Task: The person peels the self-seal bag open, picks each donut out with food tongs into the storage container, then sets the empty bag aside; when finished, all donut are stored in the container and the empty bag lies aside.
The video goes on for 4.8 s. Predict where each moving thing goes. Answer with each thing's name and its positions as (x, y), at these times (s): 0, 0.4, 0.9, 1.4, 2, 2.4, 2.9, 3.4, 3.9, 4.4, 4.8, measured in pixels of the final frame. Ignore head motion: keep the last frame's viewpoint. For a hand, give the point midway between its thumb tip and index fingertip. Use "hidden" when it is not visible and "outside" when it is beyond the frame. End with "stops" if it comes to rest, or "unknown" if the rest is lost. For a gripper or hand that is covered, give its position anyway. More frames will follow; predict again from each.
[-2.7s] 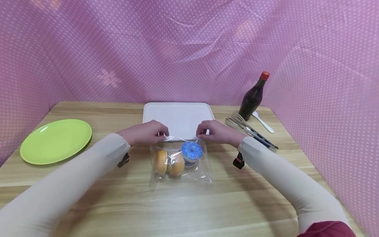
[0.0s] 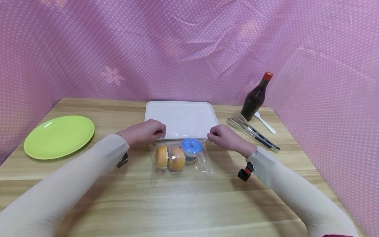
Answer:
right hand: (208, 139) (212, 141) (209, 143) (211, 148) (214, 150) (213, 152) (207, 155) (214, 158) (211, 157) (210, 163) (212, 165)

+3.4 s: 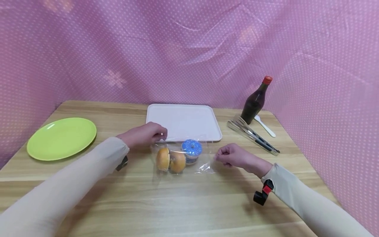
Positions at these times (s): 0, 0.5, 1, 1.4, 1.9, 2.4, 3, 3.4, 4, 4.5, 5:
right hand: (214, 161) (212, 159) (210, 166) (212, 167) (217, 169) (217, 155) (206, 143) (207, 141) stops

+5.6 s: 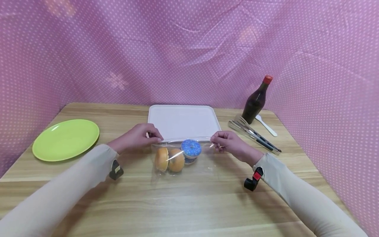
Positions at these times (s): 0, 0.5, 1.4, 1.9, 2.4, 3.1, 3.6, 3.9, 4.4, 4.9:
metal food tongs: (254, 134) (254, 134) (254, 134) (254, 134) (254, 134) (253, 134) (252, 133) (252, 131) (244, 135) (237, 147)
left hand: (158, 141) (161, 142) (161, 136) (163, 135) stops
right hand: (209, 141) (209, 141) (211, 138) (211, 136) (218, 134) (250, 130) (247, 133) (246, 131) (244, 136) (239, 148)

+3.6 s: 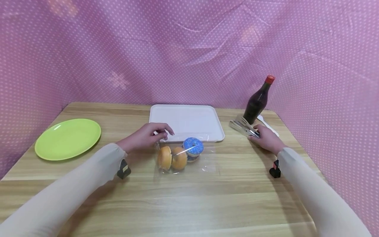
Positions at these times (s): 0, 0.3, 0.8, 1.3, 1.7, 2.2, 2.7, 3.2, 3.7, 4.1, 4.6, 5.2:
metal food tongs: (253, 133) (254, 131) (246, 135) (239, 147) (225, 148) (217, 146) (216, 146) (228, 145) (253, 141) (234, 128) (205, 114) (189, 115)
blue sprinkled donut: (193, 147) (193, 147) (193, 147) (193, 147) (193, 147) (192, 145) (190, 145) (201, 145) (225, 136) (210, 121) (185, 110) (170, 112)
right hand: (248, 133) (248, 131) (246, 137) (241, 148) (230, 149) (222, 148) (221, 148) (232, 147) (256, 144) (237, 132) (207, 117) (192, 119)

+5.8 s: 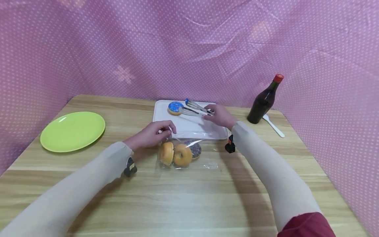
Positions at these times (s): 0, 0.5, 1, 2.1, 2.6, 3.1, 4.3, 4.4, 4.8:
metal food tongs: (198, 109) (214, 115) (239, 133) (219, 149) (214, 148) (219, 146) (249, 125) (243, 122) (226, 114)
chocolate sprinkled donut: (195, 150) (195, 150) (195, 150) (195, 150) (193, 150) (195, 147) (223, 118) (220, 115) (208, 108)
right hand: (201, 114) (217, 118) (241, 136) (225, 152) (219, 150) (224, 148) (252, 130) (247, 127) (229, 118)

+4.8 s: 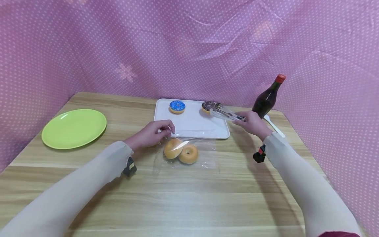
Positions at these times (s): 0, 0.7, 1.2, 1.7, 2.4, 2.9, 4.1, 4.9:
metal food tongs: (227, 114) (221, 114) (225, 114) (238, 120) (244, 147) (230, 151) (221, 149) (224, 152)
chocolate sprinkled donut: (210, 107) (201, 108) stops
right hand: (230, 118) (222, 119) (226, 118) (239, 124) (246, 149) (231, 152) (220, 150) (223, 153)

